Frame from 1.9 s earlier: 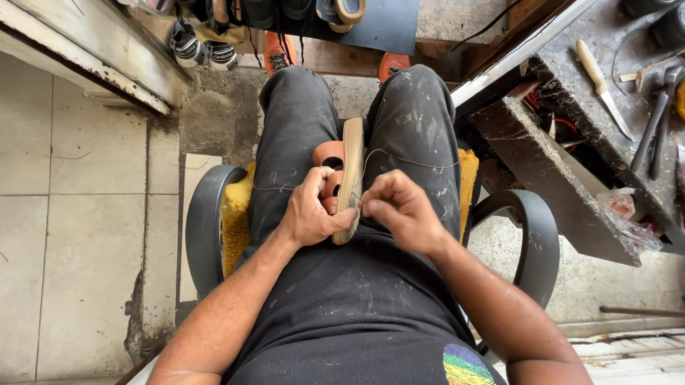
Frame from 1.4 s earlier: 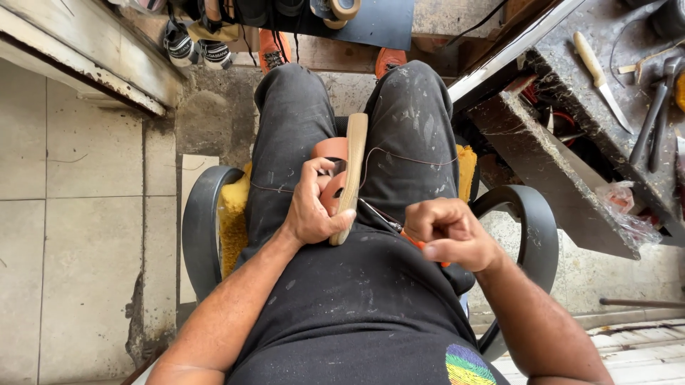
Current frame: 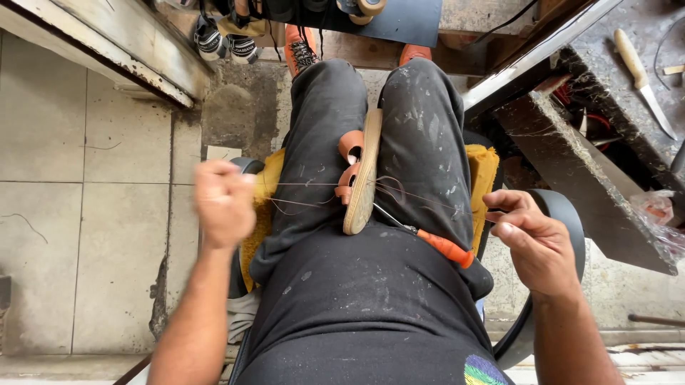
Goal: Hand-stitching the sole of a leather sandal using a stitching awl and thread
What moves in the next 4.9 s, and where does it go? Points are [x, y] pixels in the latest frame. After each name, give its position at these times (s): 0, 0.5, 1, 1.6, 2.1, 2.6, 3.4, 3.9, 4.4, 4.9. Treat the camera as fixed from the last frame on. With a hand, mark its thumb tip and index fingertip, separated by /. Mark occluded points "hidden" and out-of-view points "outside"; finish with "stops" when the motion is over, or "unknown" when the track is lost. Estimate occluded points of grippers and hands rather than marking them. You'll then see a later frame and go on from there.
brown leather sandal with tan sole: [362, 171] [362, 171] [370, 168] [366, 167] [366, 169] [370, 168] [370, 149] stops
orange-handled stitching awl: [431, 240] [431, 240] [431, 240] [431, 240] [431, 240] [435, 235] [434, 237] [416, 222] [413, 221] [400, 206]
thin brown stitching thread: [383, 184] [388, 181] [340, 182] [320, 185] [310, 194] [421, 190] stops
left hand: [243, 174]/[235, 172] [311, 183]/[315, 165] [329, 179]/[323, 186] [257, 171]/[244, 193] [234, 185]/[230, 217] [372, 194]/[356, 163] [347, 192]/[350, 163] stops
right hand: [500, 229]/[495, 229] [419, 216]/[430, 170] [360, 211]/[397, 180] [354, 212]/[388, 188] [345, 212]/[372, 194] [429, 243]/[443, 232] [432, 250]/[426, 232] [408, 234]/[402, 217] [404, 238]/[400, 217] [418, 225]/[407, 219]

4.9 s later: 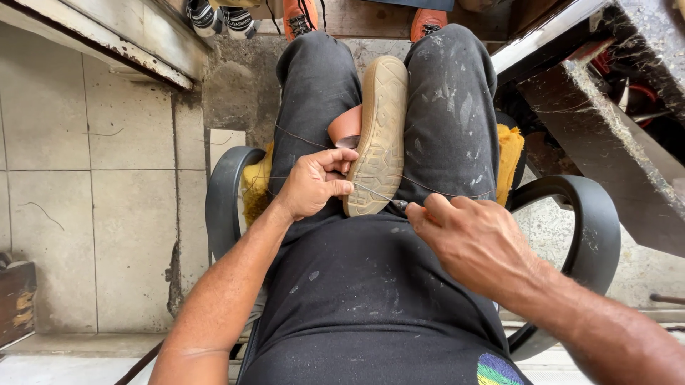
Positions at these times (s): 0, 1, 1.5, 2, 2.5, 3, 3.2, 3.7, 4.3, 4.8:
brown leather sandal with tan sole: [376, 137] [389, 140] [384, 137] [383, 137] [384, 137] [390, 139] [396, 138] [393, 133] [388, 130] [387, 129]
orange-handled stitching awl: [409, 210] [438, 236] [429, 234] [426, 228] [423, 222] [450, 224] [454, 225] [449, 205] [416, 191] hidden
left hand: [354, 188]/[355, 153] [369, 203]/[364, 125] [368, 193]/[355, 128] [365, 193]/[354, 125] [368, 193]/[356, 120] [372, 210]/[366, 134] [387, 217]/[387, 134] [392, 212]/[411, 140] stops
right hand: [430, 225]/[417, 218] [445, 246]/[431, 218] [428, 252]/[418, 223] [421, 243]/[411, 219] [423, 240]/[408, 215] [451, 233]/[435, 212] [467, 232]/[446, 209] [474, 213]/[444, 193] [447, 205]/[414, 185] [435, 206]/[402, 185]

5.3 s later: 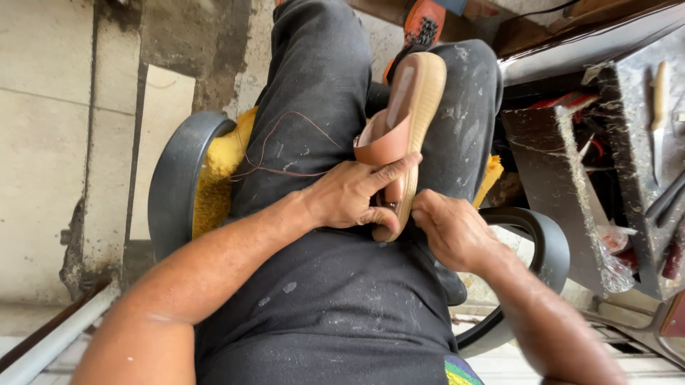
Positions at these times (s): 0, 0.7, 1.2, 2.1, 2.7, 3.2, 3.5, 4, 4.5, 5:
brown leather sandal with tan sole: [401, 143] [408, 159] [412, 163] [410, 168] [402, 170] [393, 160] [378, 148] [363, 155] [372, 158] [364, 152]
orange-handled stitching awl: hidden hidden hidden hidden hidden [524, 264] [586, 312] [461, 299] stops
thin brown stitching thread: [280, 171] [294, 143] [374, 178] [324, 186] [305, 184] [302, 183] [427, 212] [394, 192] [391, 186] [406, 196]
left hand: [398, 231]/[416, 155] [375, 182]/[382, 166] [341, 167]/[348, 172] [428, 218]/[414, 224] [408, 231]/[392, 225] [415, 246]/[386, 198] [389, 222]/[374, 180] [362, 206]/[343, 172] [366, 207]/[348, 179] [358, 193]/[340, 175]
right hand: [414, 215]/[410, 212] [434, 212]/[430, 201] [436, 214]/[431, 206] [433, 219]/[420, 214] [423, 231]/[421, 227] [404, 214]/[443, 222] [430, 238]/[470, 248] [404, 224]/[419, 209] [396, 214]/[407, 197] [441, 253]/[446, 260]

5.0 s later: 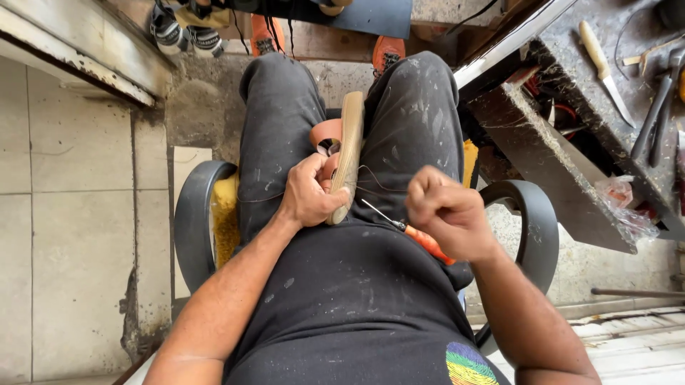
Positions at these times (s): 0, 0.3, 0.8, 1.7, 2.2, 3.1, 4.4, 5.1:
thin brown stitching thread: [371, 174] [264, 196] [400, 187] [372, 186] [316, 184] [280, 195] [394, 146] [394, 146]
left hand: [346, 192]/[328, 181] [355, 198]/[334, 181] [343, 215]/[322, 185] [316, 188]/[311, 181] [300, 179]/[296, 198] [160, 175]/[154, 204] [321, 191]/[311, 172] [316, 196]/[315, 167]
right hand: [413, 215]/[419, 220] [362, 186]/[354, 150] [473, 214]/[464, 227] [441, 234]/[446, 234] [353, 208]/[385, 196] [336, 214]/[358, 200] [420, 241]/[432, 226] [425, 245]/[420, 236]

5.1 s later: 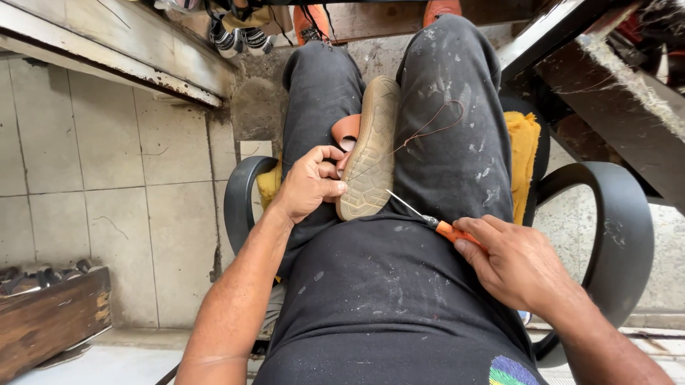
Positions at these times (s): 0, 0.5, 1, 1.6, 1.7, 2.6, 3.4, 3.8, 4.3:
brown leather sandal with tan sole: [367, 149] [369, 148] [369, 148] [368, 148] [378, 145] stops
orange-handled stitching awl: [449, 231] [416, 220] [410, 215] [430, 224] [452, 234] [409, 229] [405, 228] [406, 228] [429, 225]
left hand: [345, 188]/[344, 159] [345, 189]/[343, 163] [347, 188]/[345, 159] [353, 215]/[351, 155] [366, 223]/[362, 155] [367, 203]/[365, 155] [361, 200]/[360, 157] [361, 200]/[360, 157] [364, 216]/[374, 160]
right hand: [458, 242]/[456, 231] [421, 230]/[413, 215] [414, 221]/[413, 211] [429, 246]/[416, 214] [448, 255]/[442, 222] [419, 249]/[407, 222] [416, 247]/[407, 220] [415, 248]/[407, 220] [437, 237]/[422, 215]

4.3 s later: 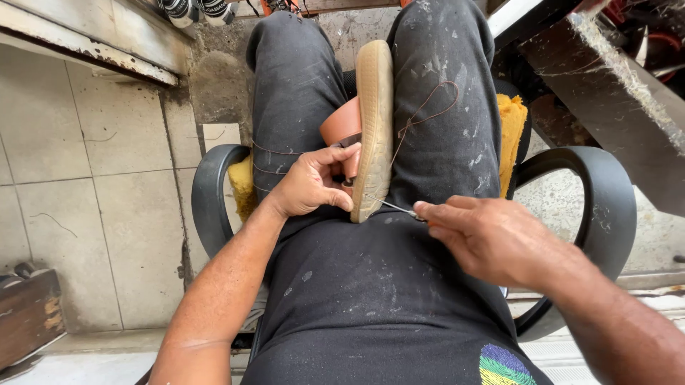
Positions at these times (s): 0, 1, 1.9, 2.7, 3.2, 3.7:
brown leather sandal with tan sole: [368, 133] [370, 126] [399, 126] [400, 132] [392, 156] [392, 154]
orange-handled stitching awl: [421, 217] [395, 193] hidden hidden hidden hidden
thin brown stitching thread: [413, 121] [413, 121] [365, 151] [317, 159] [272, 140] [306, 166]
left hand: [350, 209]/[359, 148] [370, 212]/[373, 148] [366, 172]/[340, 133] [395, 197]/[407, 105] [355, 166]/[367, 140] [377, 183]/[392, 155]
right hand: [432, 230]/[413, 207] [422, 209]/[388, 188] [442, 170]/[447, 173] [446, 170]/[453, 176] [443, 175]/[447, 180] [441, 175]/[445, 179]

